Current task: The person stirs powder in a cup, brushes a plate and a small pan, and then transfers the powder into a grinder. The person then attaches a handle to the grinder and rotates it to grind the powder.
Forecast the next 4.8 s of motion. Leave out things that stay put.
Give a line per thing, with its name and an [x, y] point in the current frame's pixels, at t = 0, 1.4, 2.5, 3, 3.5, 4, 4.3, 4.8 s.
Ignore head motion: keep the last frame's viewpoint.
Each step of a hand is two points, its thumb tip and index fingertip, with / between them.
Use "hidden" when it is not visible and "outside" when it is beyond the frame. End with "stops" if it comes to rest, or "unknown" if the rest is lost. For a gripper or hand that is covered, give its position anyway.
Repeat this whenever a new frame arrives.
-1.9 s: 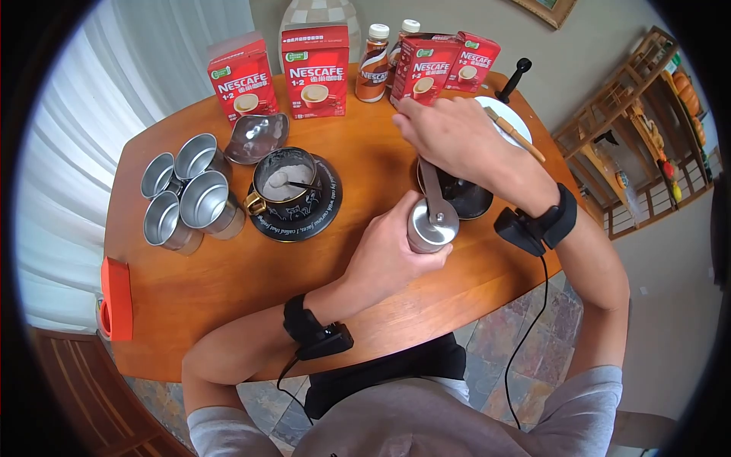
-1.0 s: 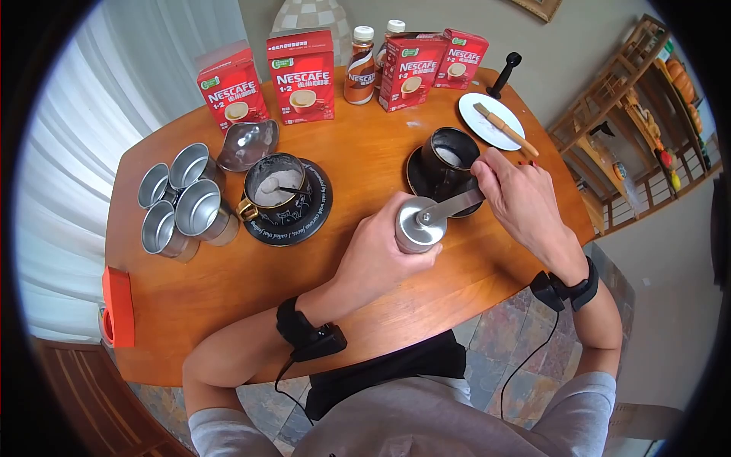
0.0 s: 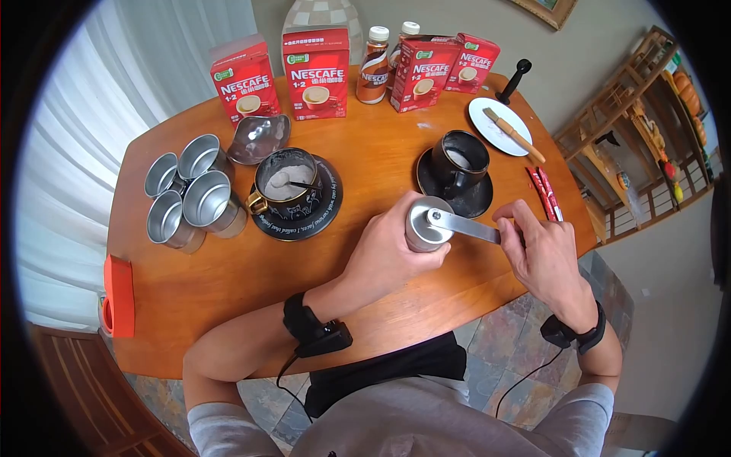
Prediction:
metal grinder crank handle: [468, 227] [421, 191] [433, 253] [452, 229] [467, 211] [420, 231] [413, 186] [453, 231]
right hand: [500, 224]/[504, 221] [364, 132]/[383, 123] [414, 313]/[417, 310] [320, 182]/[342, 165] [490, 184]/[501, 182] [360, 288]/[357, 273] [373, 138]/[376, 128] [477, 260]/[500, 259]

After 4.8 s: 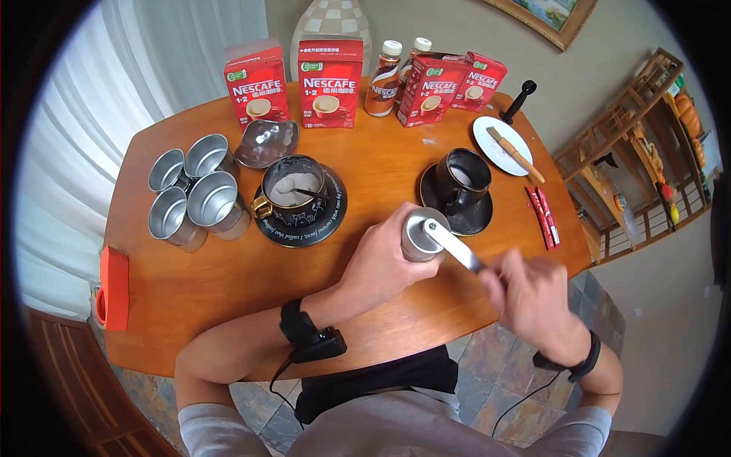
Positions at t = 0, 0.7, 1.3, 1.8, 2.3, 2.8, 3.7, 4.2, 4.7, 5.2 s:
metal grinder crank handle: [455, 247] [431, 199] [418, 240] [459, 208] [415, 251] [449, 206] [445, 201] [414, 246] [455, 210] [458, 220]
right hand: [476, 275]/[498, 275] [403, 148]/[422, 138] [340, 301]/[359, 286] [471, 178]/[482, 172] [363, 320]/[380, 307] [462, 174]/[474, 164] [451, 167]/[463, 155] [355, 315]/[379, 297] [469, 182]/[484, 176] [310, 287]/[336, 260]

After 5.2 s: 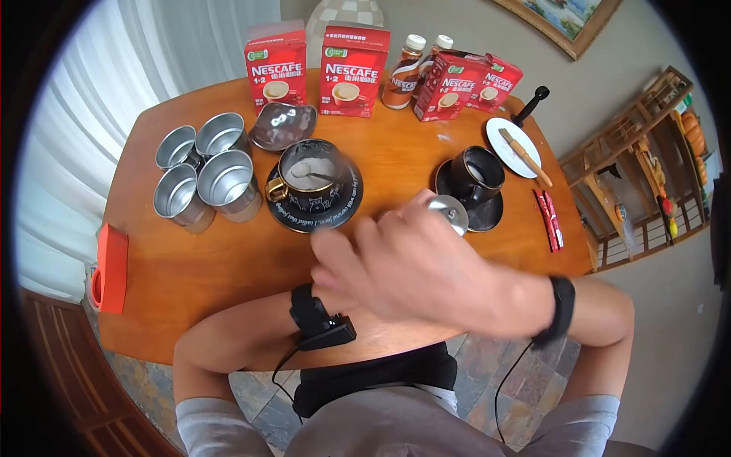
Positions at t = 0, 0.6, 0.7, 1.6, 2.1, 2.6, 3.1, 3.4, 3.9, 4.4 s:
steel coffee grinder body: [449, 214] [444, 221] [442, 222] [443, 220] [438, 233] [441, 219] [436, 229] [443, 218] [447, 210] [443, 218]
metal grinder crank handle: [475, 214] [478, 226] [472, 243] [476, 231] [474, 231] [472, 231] [473, 212] [473, 203] [446, 212] [476, 210]
right hand: [331, 273]/[362, 245] [501, 236]/[518, 236] [476, 285]/[500, 282] [495, 252]/[515, 251] [331, 166]/[360, 143] [492, 254]/[512, 256] [337, 159]/[357, 140] [485, 169]/[500, 167] [331, 274]/[356, 245] [495, 190]/[511, 189]

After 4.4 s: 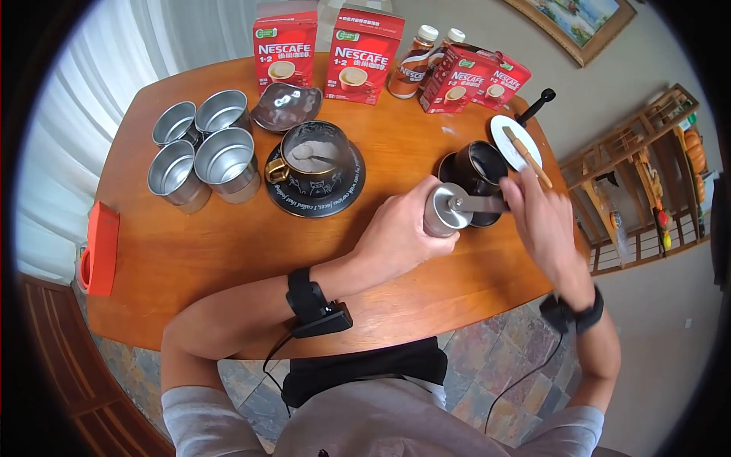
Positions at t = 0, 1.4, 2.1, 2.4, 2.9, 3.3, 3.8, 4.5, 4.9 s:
metal grinder crank handle: [480, 205] [444, 230] [485, 219] [445, 230] [464, 177] [464, 242] [438, 173] [449, 236] [440, 176]
right hand: [500, 186]/[516, 187] [381, 300]/[417, 291] [502, 225]/[518, 224] [384, 299]/[419, 283] [456, 128]/[476, 129] [443, 302]/[474, 296] [381, 112]/[405, 103] [400, 306]/[430, 293] [376, 115]/[401, 102]

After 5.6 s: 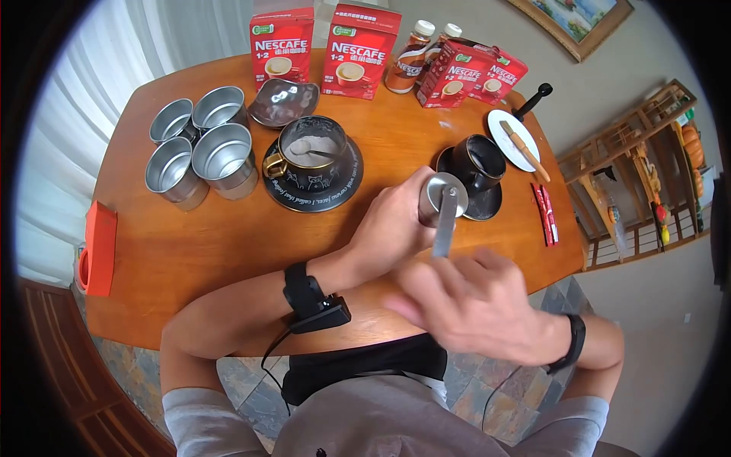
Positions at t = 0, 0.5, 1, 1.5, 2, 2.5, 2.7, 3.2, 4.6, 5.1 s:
metal grinder crank handle: [445, 223] [460, 167] [451, 230] [452, 165] [466, 232] [438, 179] [459, 169] [453, 239] [445, 199] [465, 177]
right hand: [391, 298]/[427, 286] [443, 118]/[463, 113] [406, 302]/[443, 289] [423, 107]/[446, 101] [447, 291]/[483, 282] [351, 120]/[379, 101] [448, 120]/[470, 119] [401, 313]/[439, 295] [334, 251]/[369, 233] [466, 130]/[484, 132]

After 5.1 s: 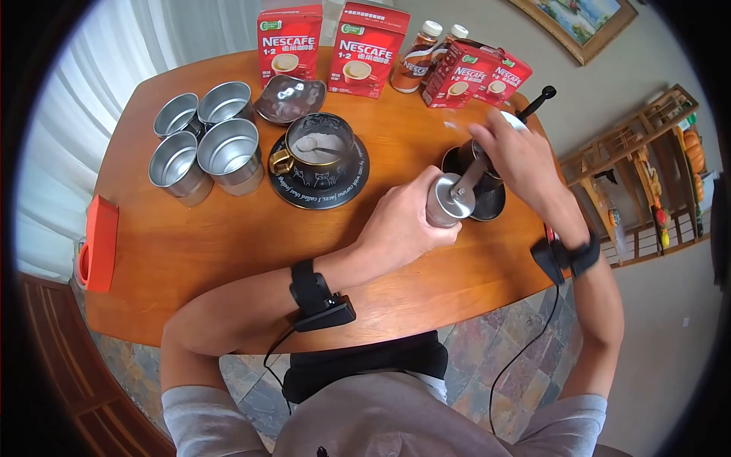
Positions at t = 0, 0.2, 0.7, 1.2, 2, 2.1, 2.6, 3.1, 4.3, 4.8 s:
metal grinder crank handle: [471, 177] [482, 206] [482, 202] [483, 199] [453, 165] [469, 168] [462, 233] [447, 173] [449, 169] [478, 212]
right hand: [473, 131]/[490, 133] [503, 211]/[522, 214] [324, 193]/[354, 164] [501, 190]/[519, 190] [415, 102]/[437, 98] [459, 121]/[478, 121] [424, 299]/[463, 291] [381, 105]/[406, 94] [393, 104]/[416, 95] [497, 234]/[522, 235]

